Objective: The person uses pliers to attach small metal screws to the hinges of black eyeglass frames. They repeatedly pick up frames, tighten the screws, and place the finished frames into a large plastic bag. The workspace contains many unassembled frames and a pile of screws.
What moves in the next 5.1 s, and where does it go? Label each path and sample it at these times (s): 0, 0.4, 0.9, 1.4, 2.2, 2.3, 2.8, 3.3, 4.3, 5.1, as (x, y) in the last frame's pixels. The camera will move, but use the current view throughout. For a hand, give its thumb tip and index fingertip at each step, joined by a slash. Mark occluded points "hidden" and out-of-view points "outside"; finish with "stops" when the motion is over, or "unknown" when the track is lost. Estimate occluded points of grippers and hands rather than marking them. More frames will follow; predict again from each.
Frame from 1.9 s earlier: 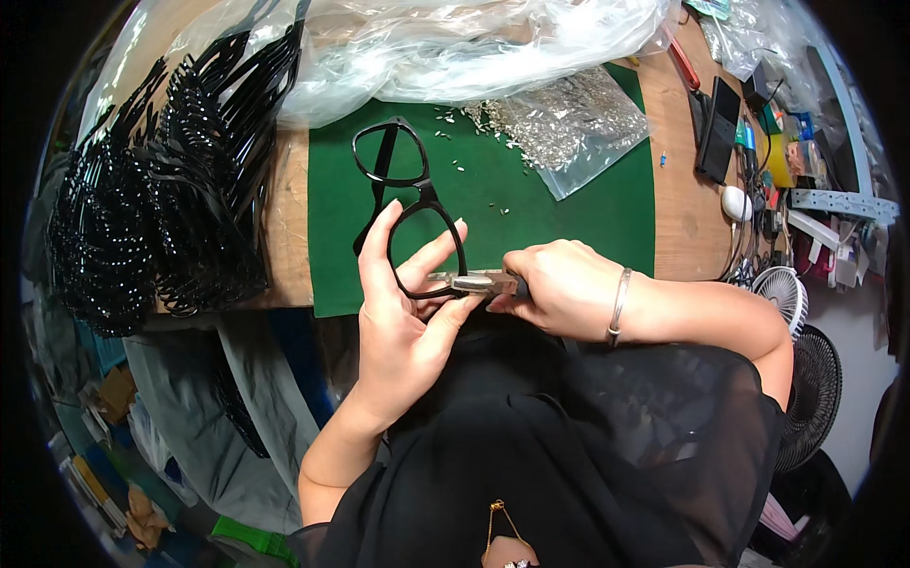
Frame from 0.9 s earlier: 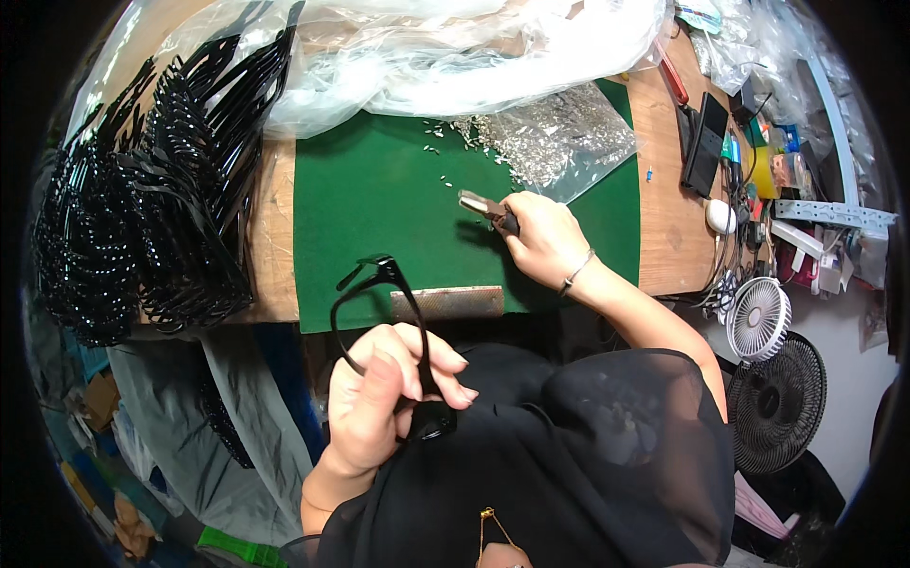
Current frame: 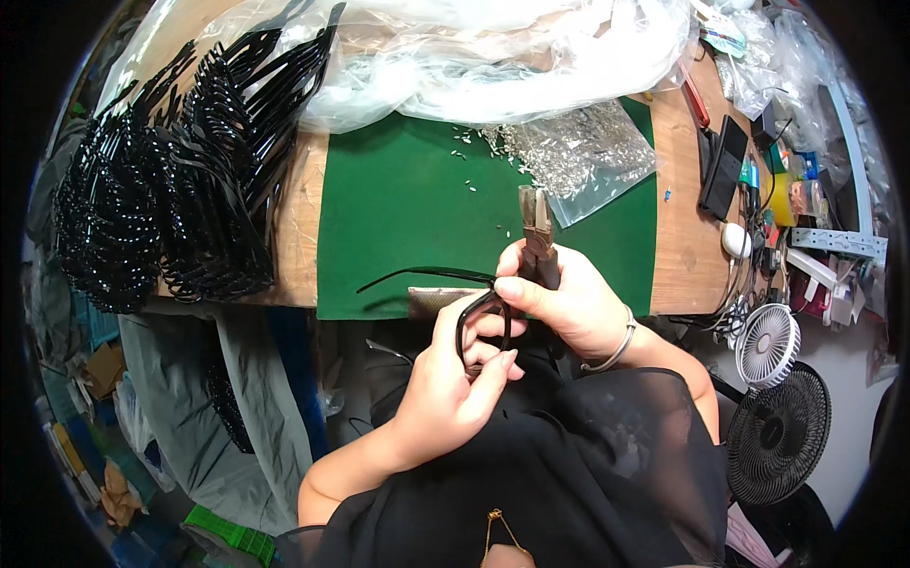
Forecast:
metal pliers with dark handles: (539, 247) (535, 252) (544, 256) (539, 241) (546, 254) (545, 245) (529, 234) (541, 257) (533, 255) (534, 336)
black eyeglass frame: (481, 324) (473, 333) (478, 323) (478, 319) (478, 316) (478, 315) (471, 323) (474, 317) (467, 334) (473, 370)
left hand: (507, 355)/(491, 296) (499, 367)/(488, 300) (503, 358)/(481, 295) (503, 351)/(478, 289) (499, 346)/(476, 286) (501, 344)/(477, 284) (502, 357)/(486, 288) (501, 348)/(474, 285) (504, 369)/(486, 301) (489, 390)/(499, 361)
right hand: (498, 286)/(500, 281) (497, 289)/(499, 284) (493, 287)/(499, 270) (491, 275)/(500, 268) (493, 275)/(500, 265) (493, 272)/(500, 263) (492, 276)/(498, 265) (486, 274)/(495, 266) (489, 293)/(490, 277) (525, 338)/(535, 319)

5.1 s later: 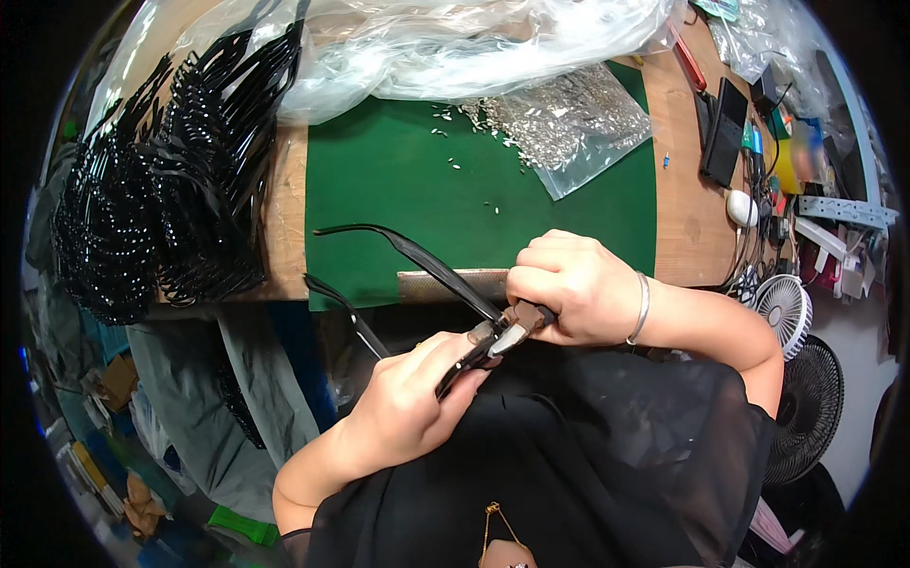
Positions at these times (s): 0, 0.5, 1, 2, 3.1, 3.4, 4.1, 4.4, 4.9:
metal pliers with dark handles: (526, 317) (552, 255) (573, 226) outside (503, 108) (572, 193) (508, 238) (532, 195) (532, 191)
black eyeglass frame: (462, 355) (359, 241) (359, 252) stops
black eyeglass frame: hidden hidden hidden hidden hidden (431, 69) (281, 123) (388, 206) (407, 200)
large clear plastic bag: (476, 40) (476, 40) (476, 40) outside outside (470, 30) stops
left hand: (479, 376)/(487, 345) (388, 258)/(398, 224) outside outside (394, 78)/(415, 91) (469, 51)/(466, 27) (254, 346)/(293, 133) (451, 324)/(324, 222) (475, 307)/(376, 207)
right hand: (516, 319)/(526, 298) (543, 268)/(552, 250) (549, 236)/(555, 229) outside (504, 117)/(497, 92) (568, 205)/(563, 198) (532, 236)/(525, 197) (537, 211)/(541, 197) (528, 208)/(533, 194)

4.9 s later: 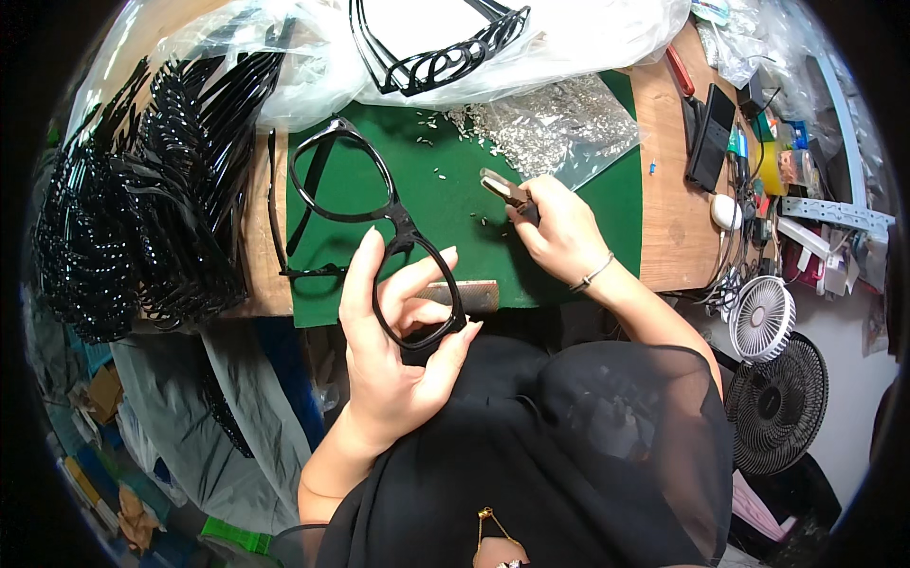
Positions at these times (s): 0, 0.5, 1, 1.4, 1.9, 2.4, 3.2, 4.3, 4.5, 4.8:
metal pliers with dark handles: (519, 200) (515, 209) (498, 194) (529, 251) (516, 270) (494, 304) (481, 213) (496, 320) (495, 329) (509, 321)
black eyeglass frame: (398, 220) (370, 217) (363, 212) (376, 209) (340, 216) (393, 204) (359, 346) (413, 367) (427, 377) (432, 374)
left hand: (467, 326)/(367, 229) (452, 322)/(337, 229) (451, 316)/(331, 224) (473, 304)/(361, 226) (457, 335)/(334, 217) (461, 324)/(361, 206) (355, 397)/(378, 361) (452, 395)/(447, 340) (455, 392)/(452, 355) (459, 384)/(469, 350)
right hand: (515, 218)/(521, 204) (511, 221)/(518, 209) (491, 216)/(501, 204) (475, 286)/(483, 270) (480, 322)/(477, 307) (484, 337)/(505, 307) (489, 228)/(496, 211) (492, 338)/(486, 314) (493, 339)/(494, 314) (505, 330)/(509, 309)

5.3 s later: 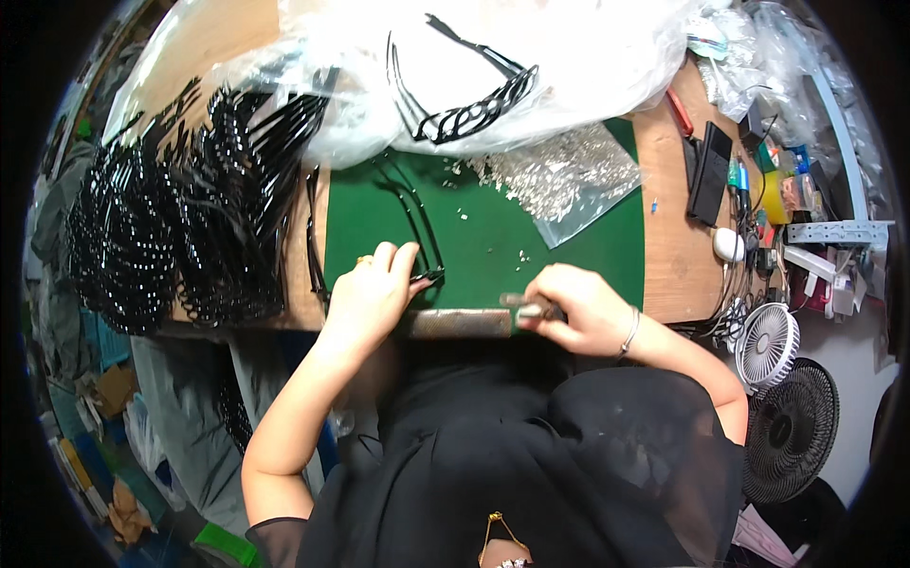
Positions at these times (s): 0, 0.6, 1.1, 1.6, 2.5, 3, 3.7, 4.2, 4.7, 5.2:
metal pliers with dark handles: (545, 310) (541, 284) (498, 244) (509, 247) (531, 278) (519, 331) (527, 264) (553, 293) (535, 278) (522, 353)
black eyeglass frame: hidden (470, 64) (291, 236) (372, 258) (421, 228) (465, 232) (381, 300) (475, 340) (465, 345) (452, 378)
left hand: (417, 285)/(411, 240) outside (350, 385)/(271, 252) (457, 350)/(320, 254) (502, 337)/(407, 223) (493, 343)/(421, 230) (448, 396)/(325, 274) (499, 369)/(473, 314) (505, 373)/(481, 316) (482, 409)/(478, 361)
right hand: (533, 321)/(545, 305) (535, 298)/(542, 286) (503, 249)/(505, 239) (504, 267)/(508, 256) (502, 317)/(501, 315) (508, 354)/(528, 334) (528, 274)/(532, 261) (504, 305)/(510, 299) (491, 315)/(490, 299) (514, 374)/(507, 350)

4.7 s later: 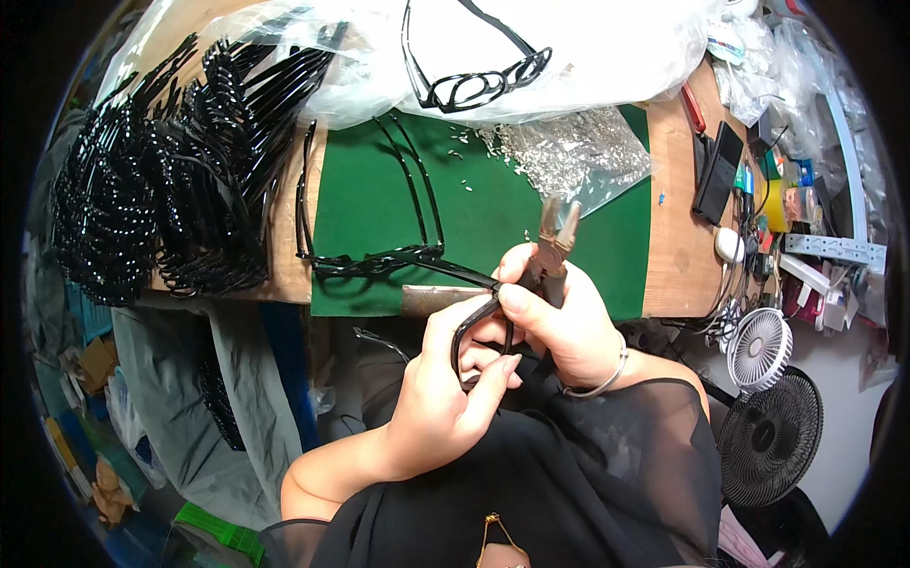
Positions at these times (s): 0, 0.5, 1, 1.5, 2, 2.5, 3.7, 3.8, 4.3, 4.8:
metal pliers with dark handles: (550, 258) (526, 340) (518, 342) (551, 262) (556, 301) (538, 229) (572, 274) (558, 270) (540, 329) (520, 318)
black eyeglass frame: (479, 329) (456, 365) (460, 377) (383, 251) (370, 255) stops
black eyeglass frame: hidden hidden hidden hidden (497, 44) hidden (456, 207) (469, 202) stops
left hand: (508, 361)/(486, 298) (483, 400)/(480, 347) (475, 394)/(485, 358) (432, 278)/(433, 224) (488, 34)/(478, 17) outside (499, 323)/(429, 226) (497, 316)/(443, 218) (500, 342)/(425, 219) (501, 332)/(433, 212)
right hand: (501, 297)/(498, 279) (516, 362)/(511, 337) (508, 345)/(519, 323) (530, 294)/(542, 280) (541, 313)/(548, 297) (536, 246)/(538, 235) (517, 308)/(522, 291) (512, 307)/(518, 295) (531, 369)/(532, 347) (510, 343)/(537, 315)

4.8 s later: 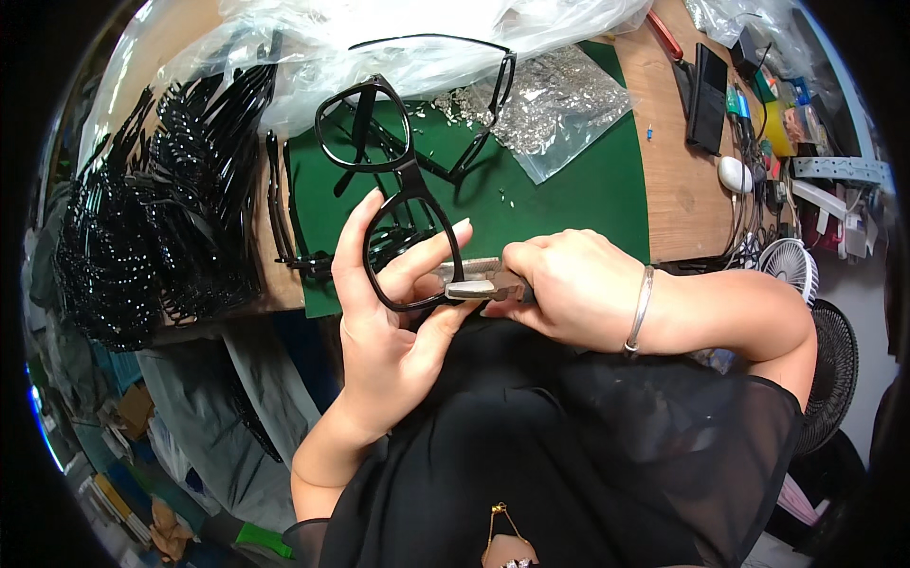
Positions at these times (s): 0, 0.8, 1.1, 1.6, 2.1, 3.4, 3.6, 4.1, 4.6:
metal pliers with dark handles: (503, 285) (511, 186) (534, 211) (515, 217) (519, 239) (581, 219) (558, 210) (537, 195) (502, 175)
black eyeglass frame: (411, 179) (308, 283) (387, 319) (426, 307) (370, 358) (354, 251) (342, 244) (349, 234) (349, 234)
black eyeglass frame: (488, 131) (488, 131) (488, 131) (488, 131) (488, 131) (488, 131) (488, 131) outside (263, 245)
left hand: (476, 304)/(375, 195) (425, 389)/(275, 253) (449, 368)/(426, 315) (490, 330)/(454, 277) (487, 383)/(452, 296) (425, 268)/(391, 209) (397, 254)/(372, 192) outside (343, 348)/(250, 275)
right hand: (494, 314)/(522, 279) (511, 201)/(520, 191) (506, 234)/(521, 226) (461, 272)/(469, 251) (458, 296)/(459, 265) (564, 243)/(558, 211) (540, 233)/(539, 219) (533, 210)/(537, 198) (504, 192)/(513, 179)

